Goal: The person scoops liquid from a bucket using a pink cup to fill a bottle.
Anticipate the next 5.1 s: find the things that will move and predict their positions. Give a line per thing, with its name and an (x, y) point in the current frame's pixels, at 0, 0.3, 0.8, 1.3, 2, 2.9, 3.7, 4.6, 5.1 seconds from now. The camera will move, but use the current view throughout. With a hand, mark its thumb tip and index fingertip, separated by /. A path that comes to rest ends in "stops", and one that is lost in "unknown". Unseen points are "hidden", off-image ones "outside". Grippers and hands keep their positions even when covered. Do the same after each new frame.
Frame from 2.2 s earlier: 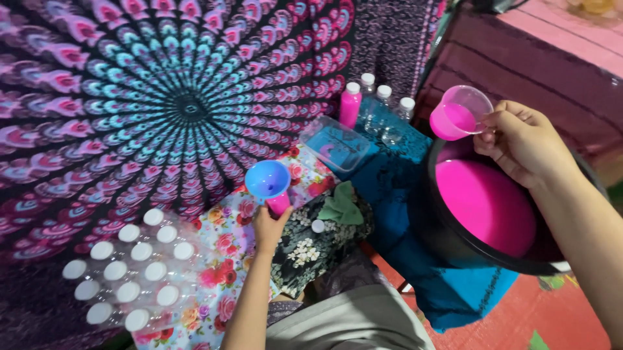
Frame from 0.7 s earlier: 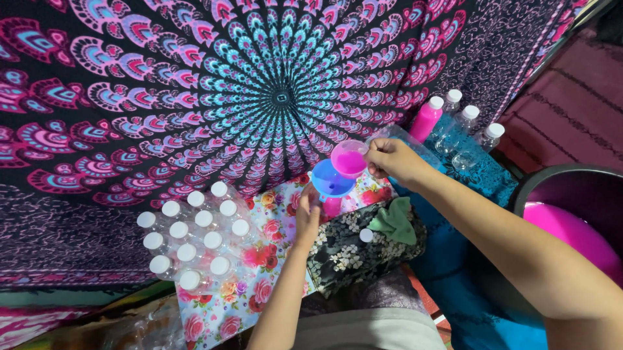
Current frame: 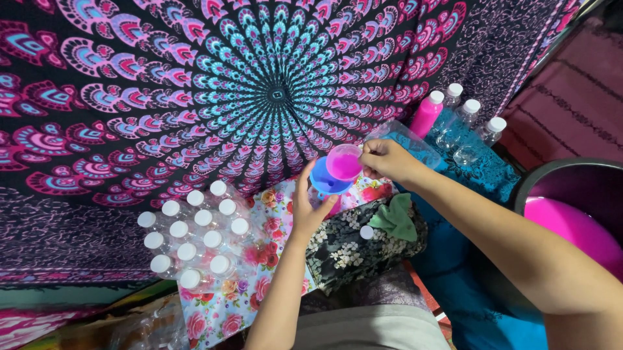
small clear plastic measuring cup: (346, 163) (349, 159) (354, 156) (355, 149) (344, 156) (340, 158) stops
right hand: (361, 160)/(363, 164) (364, 156)/(366, 161) (368, 152)/(370, 158) (372, 147)/(374, 152) (363, 158)/(368, 162) (354, 161)/(363, 165) (356, 158)/(362, 163) stops

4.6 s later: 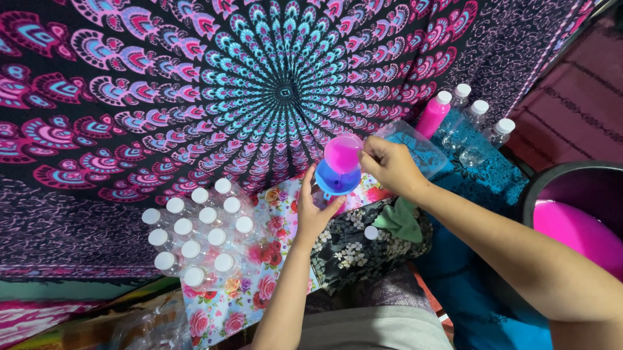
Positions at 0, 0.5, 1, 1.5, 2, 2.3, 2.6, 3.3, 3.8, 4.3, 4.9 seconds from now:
left hand: (344, 199)/(311, 165) (345, 197)/(314, 164) (346, 201)/(314, 166) (346, 211)/(327, 188) stops

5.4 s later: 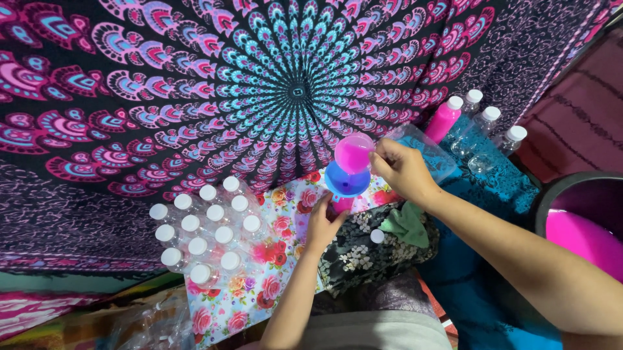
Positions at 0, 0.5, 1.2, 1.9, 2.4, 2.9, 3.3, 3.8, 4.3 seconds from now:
small clear plastic measuring cup: (354, 154) (357, 150) (348, 149) (365, 143) (354, 149) (351, 141) (363, 142) (355, 150) (349, 140)
right hand: (371, 157)/(375, 164) (375, 156)/(378, 162) (363, 152)/(366, 159) (382, 148)/(384, 154) (370, 153)/(374, 160) (371, 146)/(372, 151) (381, 147)/(384, 154) (372, 154)/(375, 161) (369, 144)/(370, 150)

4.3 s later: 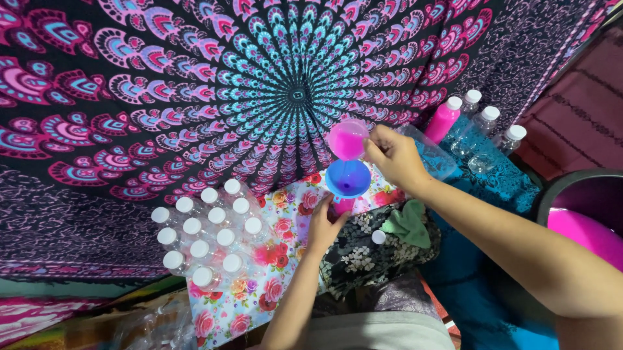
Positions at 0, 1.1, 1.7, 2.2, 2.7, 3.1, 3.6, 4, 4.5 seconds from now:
right hand: (368, 144)/(369, 149) (365, 144)/(367, 152) (377, 147)/(380, 155) (363, 150)/(366, 157) (374, 143)/(377, 150) (374, 152)/(377, 161) (361, 146)/(366, 154) (374, 143)/(379, 152) (370, 152)/(374, 161)

